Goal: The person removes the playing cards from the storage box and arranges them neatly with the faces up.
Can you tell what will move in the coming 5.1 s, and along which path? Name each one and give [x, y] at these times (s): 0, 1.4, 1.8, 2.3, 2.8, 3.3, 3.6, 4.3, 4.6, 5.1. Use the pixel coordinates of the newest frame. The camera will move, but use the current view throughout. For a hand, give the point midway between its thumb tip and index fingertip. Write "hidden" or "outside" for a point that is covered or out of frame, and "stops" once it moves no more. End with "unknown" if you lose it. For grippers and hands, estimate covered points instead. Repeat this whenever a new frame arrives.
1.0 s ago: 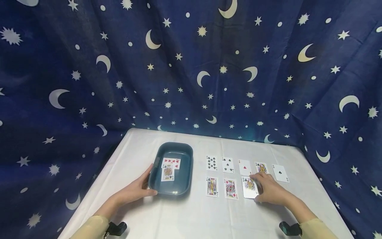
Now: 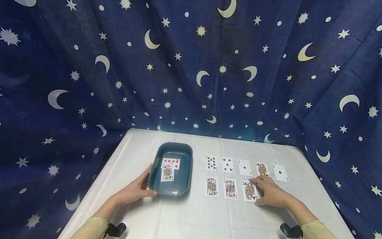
right hand: [253, 194] [234, 173] [199, 164] [174, 167] [170, 173] stops

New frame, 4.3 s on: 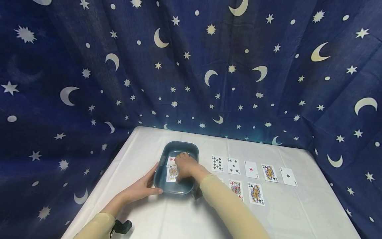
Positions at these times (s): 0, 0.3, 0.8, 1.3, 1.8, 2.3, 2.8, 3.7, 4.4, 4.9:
jack of spades playing card: [173, 173] [172, 173] [172, 174] [170, 175] [168, 176] [170, 175] [190, 161] [261, 177] [276, 196] [276, 196]
right hand: [177, 173] [176, 173] [176, 174] [175, 176] [171, 177] [172, 175] [193, 162] [264, 179] [281, 200] [280, 201]

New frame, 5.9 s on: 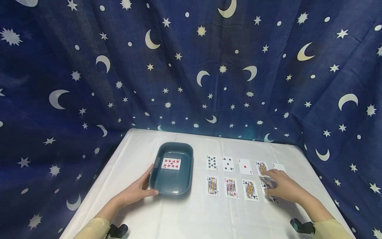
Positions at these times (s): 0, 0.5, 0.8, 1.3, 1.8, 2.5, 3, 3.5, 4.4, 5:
right hand: [265, 184] [219, 159] [193, 158] [176, 166] [173, 172] [173, 177] [172, 174] stops

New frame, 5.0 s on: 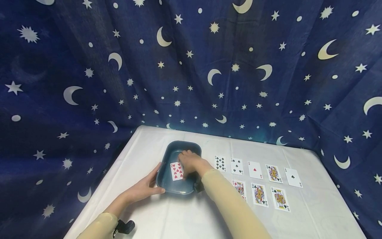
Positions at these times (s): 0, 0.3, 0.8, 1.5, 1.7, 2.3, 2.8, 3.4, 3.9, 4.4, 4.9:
nine of hearts playing card: [177, 171] [177, 171] [177, 171] [175, 173] [175, 173] [181, 165] [196, 159] [229, 163] [256, 171] [279, 183] [294, 195]
right hand: [181, 172] [181, 172] [181, 172] [179, 174] [179, 174] [185, 166] [201, 159] [233, 163] [260, 174] [284, 187] [300, 199]

